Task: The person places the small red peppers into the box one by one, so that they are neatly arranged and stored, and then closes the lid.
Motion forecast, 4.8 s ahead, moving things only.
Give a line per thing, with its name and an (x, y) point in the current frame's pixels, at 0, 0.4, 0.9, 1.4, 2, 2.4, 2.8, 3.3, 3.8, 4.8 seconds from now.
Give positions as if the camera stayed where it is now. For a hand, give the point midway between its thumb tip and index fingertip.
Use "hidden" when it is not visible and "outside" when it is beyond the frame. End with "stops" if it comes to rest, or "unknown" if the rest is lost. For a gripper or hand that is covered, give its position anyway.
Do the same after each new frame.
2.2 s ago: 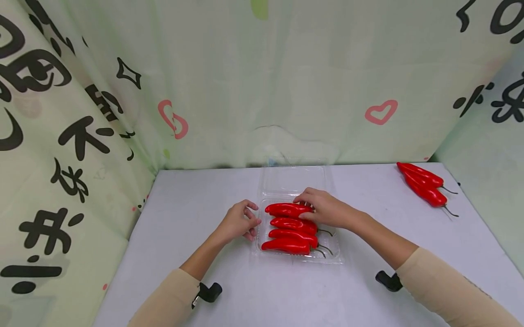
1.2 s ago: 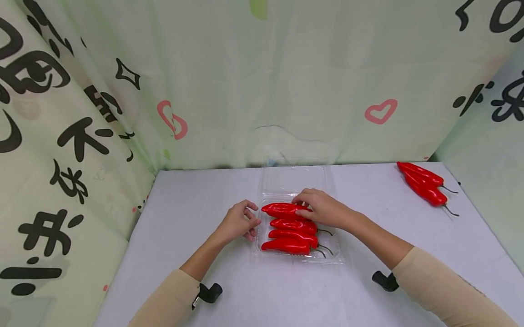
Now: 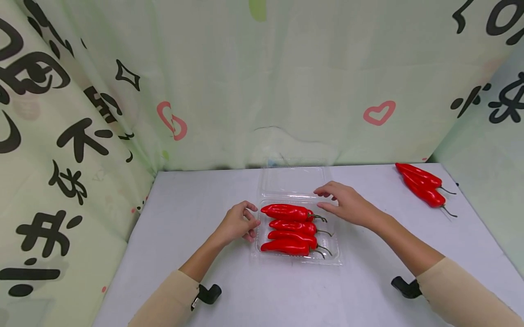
right hand: (323, 200) (345, 194) (376, 190) (411, 186) (434, 185) (434, 187) (432, 188) (432, 189) stops

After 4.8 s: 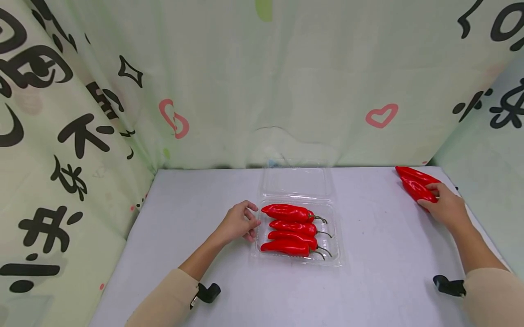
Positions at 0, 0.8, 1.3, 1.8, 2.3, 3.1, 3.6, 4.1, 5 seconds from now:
red pepper: (419, 192) (411, 190) (396, 186) (379, 186) (362, 190) (333, 199) (314, 207) (297, 215) (287, 222)
right hand: (428, 195) (419, 194) (404, 190) (387, 191) (371, 193) (342, 200) (324, 209) (308, 216) (297, 223)

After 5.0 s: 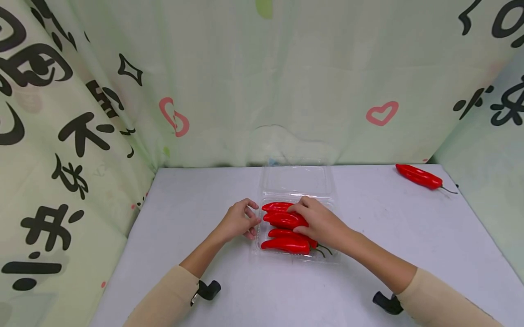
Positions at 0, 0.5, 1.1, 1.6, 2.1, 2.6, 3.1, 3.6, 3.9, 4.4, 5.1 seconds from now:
right hand: (297, 221) (298, 222) (298, 222) (300, 223) (299, 222) (300, 222) (311, 218) (336, 203) (352, 195) (375, 186) (411, 175)

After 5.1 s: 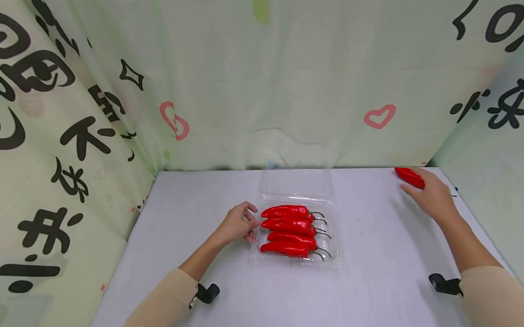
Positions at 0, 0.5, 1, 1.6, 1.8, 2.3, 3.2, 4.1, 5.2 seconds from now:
red pepper: (414, 179) (416, 179) (416, 179) (415, 180) (414, 181) (414, 182) (411, 182) (398, 183) (365, 189)
right hand: (409, 178) (421, 181) (423, 182) (423, 183) (423, 184) (424, 185) (420, 184) (407, 186) (374, 191)

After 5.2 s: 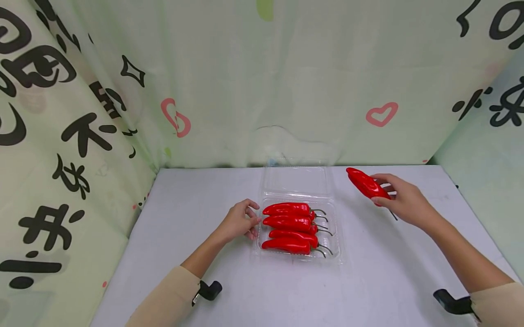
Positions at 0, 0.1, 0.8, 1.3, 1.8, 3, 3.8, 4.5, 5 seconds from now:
red pepper: (368, 185) (364, 185) (336, 193) (321, 203) (304, 210) (288, 225) (287, 229) stops
right hand: (376, 188) (373, 189) (347, 196) (331, 205) (316, 212) (299, 226) (297, 231) stops

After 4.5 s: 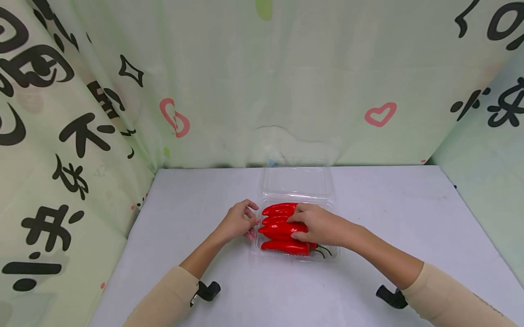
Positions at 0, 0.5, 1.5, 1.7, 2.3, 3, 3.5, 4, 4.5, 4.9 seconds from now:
right hand: (298, 230) (299, 232) (299, 232) (299, 231) (300, 226) (304, 232) (301, 233) (298, 233) (302, 224) (309, 211)

